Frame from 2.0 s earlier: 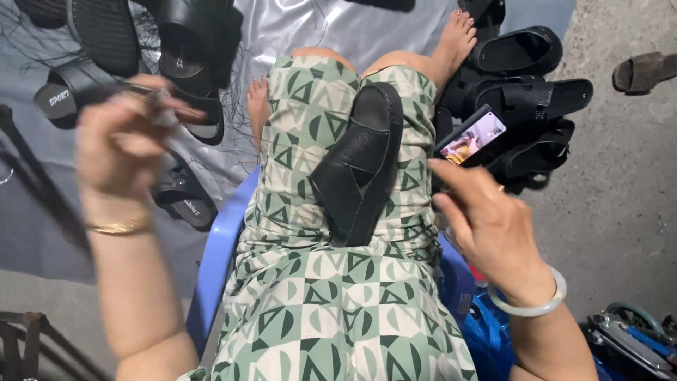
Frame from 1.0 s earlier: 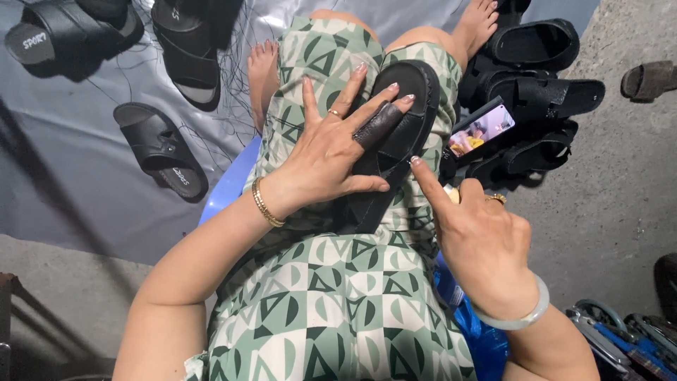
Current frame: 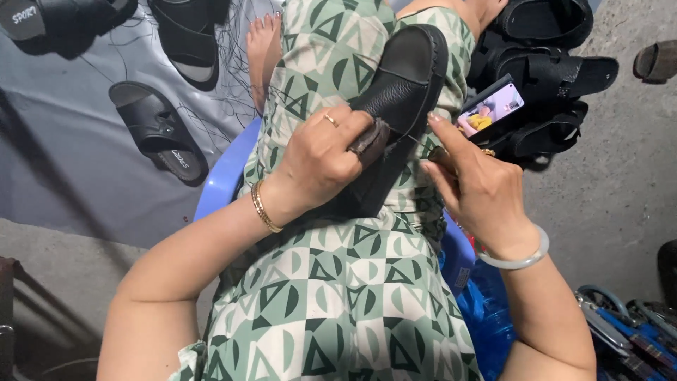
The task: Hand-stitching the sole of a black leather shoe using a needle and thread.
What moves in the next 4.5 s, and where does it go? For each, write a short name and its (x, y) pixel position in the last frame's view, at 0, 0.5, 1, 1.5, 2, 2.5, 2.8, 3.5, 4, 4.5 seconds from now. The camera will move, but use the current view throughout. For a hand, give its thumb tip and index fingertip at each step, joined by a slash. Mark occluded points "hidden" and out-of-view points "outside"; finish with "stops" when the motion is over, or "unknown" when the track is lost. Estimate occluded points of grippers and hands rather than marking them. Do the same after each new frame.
black leather cross-strap sandal: (394, 119) (392, 121) (397, 114) (392, 119) (401, 122) (404, 103) stops
wooden-handled stitching awl: (442, 155) (444, 160) (435, 153) (446, 148) (460, 165) (454, 174) (449, 180) (446, 192) (674, 157) (465, 151)
black stitching thread: hidden hidden hidden (283, 129) (301, 120) (321, 110) (334, 103) (336, 101) (337, 100) (427, 138)
left hand: (375, 133)/(350, 149) (332, 172)/(315, 155) (386, 181)/(379, 182) (382, 143)/(369, 149) (393, 152)/(368, 135) (313, 94)/(312, 60) (328, 157)/(327, 122) (458, 189)/(467, 178) (326, 128)/(297, 116) (311, 157)/(313, 145)
right hand: (427, 159)/(434, 122) (431, 155)/(435, 117) (427, 160)/(425, 118) (420, 147)/(423, 116) (481, 178)/(440, 129) (475, 197)/(457, 201) (415, 165)/(427, 163) (459, 160)/(445, 152) (642, 141)/(655, 121) (437, 144)/(435, 147)

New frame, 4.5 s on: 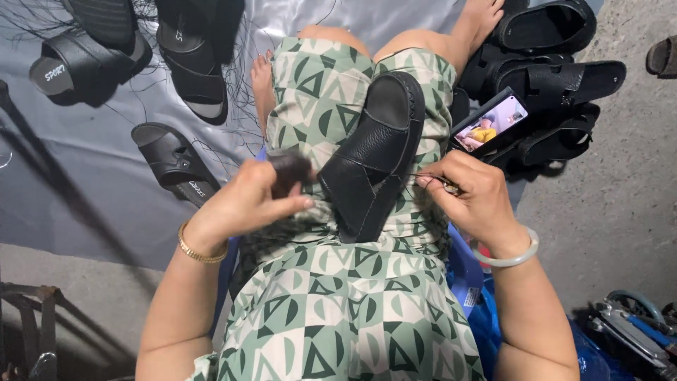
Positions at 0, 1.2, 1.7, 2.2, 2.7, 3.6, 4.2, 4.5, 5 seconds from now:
wooden-handled stitching awl: (449, 185) (441, 199) (430, 199) (425, 215) (430, 243) (427, 188) (446, 194) (461, 196) (486, 200)
black stitching thread: (410, 175) hidden hidden (278, 126) hidden hidden hidden hidden (444, 189)
left hand: (304, 199)/(305, 187) (365, 179)/(373, 109) (365, 163)/(349, 160) (364, 175)/(352, 156) (349, 205)/(341, 198) (375, 188)/(373, 191) (374, 191)/(366, 182) (366, 187)/(361, 153) (368, 191)/(377, 159)
right hand: (422, 178)/(420, 181) (430, 204)/(405, 174) (447, 213)/(404, 173) (405, 233)/(410, 195) (431, 309)/(461, 239) (419, 184)/(410, 173) (456, 195)/(413, 155) (442, 196)/(411, 160) (508, 231)/(486, 189)

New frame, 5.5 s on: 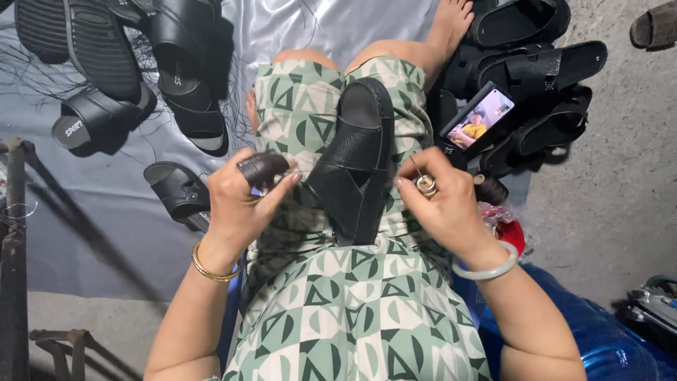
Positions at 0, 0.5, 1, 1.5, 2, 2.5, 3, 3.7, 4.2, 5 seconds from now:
wooden-handled stitching awl: (426, 185) (414, 191) (500, 174) (439, 189) (432, 189) (410, 230) (438, 187) (423, 185) (427, 186) (406, 180)
black stitching thread: (402, 162) (308, 159) hidden hidden hidden hidden hidden hidden hidden hidden
left hand: (292, 169)/(290, 164) (299, 161)/(295, 165) (194, 119)/(208, 136) (201, 89)/(208, 117) (370, 184)/(352, 103) (373, 182)/(354, 104) (378, 180)/(381, 178) (373, 190)/(350, 120) (376, 186)/(360, 121) (344, 177)/(333, 160)
right hand: (404, 182)/(401, 179) (392, 182)/(391, 181) (488, 166)/(492, 120) (434, 178)/(436, 202) (409, 194)/(410, 155) (392, 241)/(381, 213) (425, 197)/(410, 162) (424, 197)/(395, 164) (416, 197)/(390, 164) (390, 186)/(389, 171)

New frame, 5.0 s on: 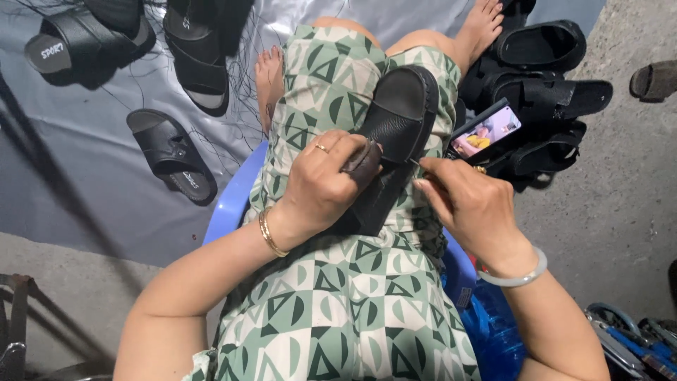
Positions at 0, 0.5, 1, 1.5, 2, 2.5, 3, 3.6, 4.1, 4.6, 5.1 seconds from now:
wooden-handled stitching awl: (436, 176) (428, 170) (441, 172) (437, 160) (452, 159) (469, 157) (488, 155) (483, 175) (442, 187) (617, 263) (436, 215)
black stitching thread: hidden hidden hidden hidden (426, 189) (428, 179) (431, 169) (422, 168) (324, 139) (301, 144) (322, 162)
left hand: (378, 161)/(370, 141) (372, 167)/(368, 162) (374, 174)/(384, 158) (375, 168)/(369, 176) (380, 175)/(370, 125) (342, 169)/(347, 146) (312, 163)/(298, 170) (299, 133)/(300, 151) (304, 140)/(302, 159) (287, 158)/(285, 150) (261, 112)/(280, 127)
right hand: (419, 179)/(421, 163) (419, 177)/(427, 161) (426, 174)/(424, 137) (424, 160)/(435, 140) (437, 179)/(427, 138) (488, 208)/(477, 206) (451, 163)/(461, 149) (459, 167)/(463, 170) (412, 180)/(422, 187) (583, 250)/(591, 250) (410, 205)/(415, 208)

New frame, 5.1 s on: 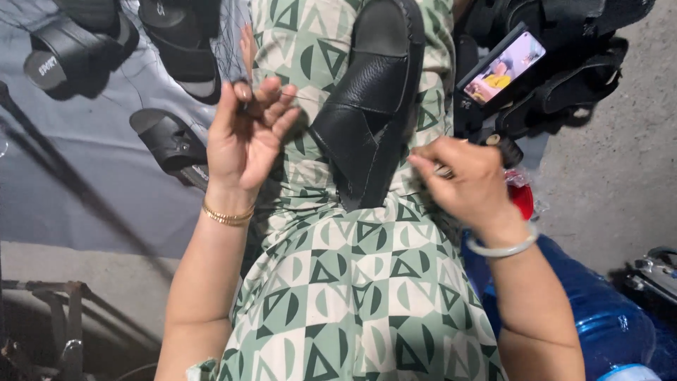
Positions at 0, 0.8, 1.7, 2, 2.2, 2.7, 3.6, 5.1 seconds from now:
black leather cross-strap sandal: (370, 104) (370, 104) (383, 100) (366, 81) (360, 90) (347, 84) (377, 112) (373, 103)
wooden-handled stitching awl: (442, 170) (440, 124) (450, 132) (406, 114) (402, 110) (412, 113) (429, 120) hidden
left hand: (227, 84)/(249, 97) outside (377, 118)/(341, 111) (400, 106)/(382, 50) (392, 103)/(368, 51) (349, 95)/(314, 103) (390, 182)/(389, 172) (304, 121)/(302, 84)
right hand: (411, 163)/(418, 165) (416, 111)/(432, 134) (477, 134)/(411, 99) (392, 127)/(396, 99) (403, 116)/(395, 101) (422, 121)/(414, 111) (415, 125)/(408, 82) (480, 110)/(480, 120)

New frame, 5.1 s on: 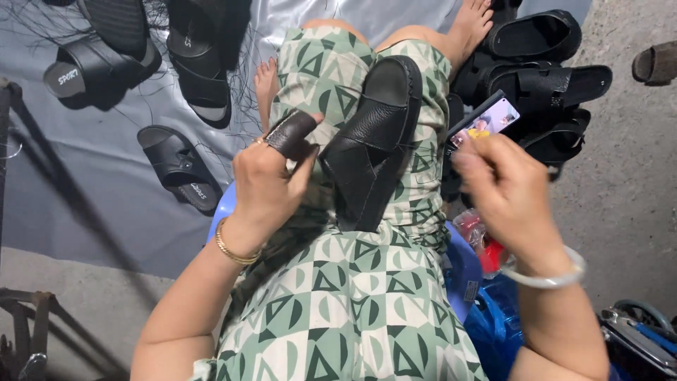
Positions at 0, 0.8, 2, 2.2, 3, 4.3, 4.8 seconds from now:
black leather cross-strap sandal: (376, 143) (376, 143) (376, 143) (382, 147) (381, 150) (388, 130) (374, 136)
wooden-handled stitching awl: hidden (587, 178) (493, 165) (426, 207) (408, 215) (378, 170) (380, 197)
left hand: (313, 150)/(316, 120) (236, 92)/(255, 100) (376, 92)/(344, 94) (417, 130)/(382, 120) (400, 124)/(378, 132) (436, 67)/(370, 129) (411, 82)/(364, 126)
right hand: (461, 155)/(461, 163) outside/(675, 90) (466, 144)/(463, 131) (395, 189)/(396, 160) (388, 196)/(391, 167) (369, 143)/(362, 140) (377, 193)/(387, 200)

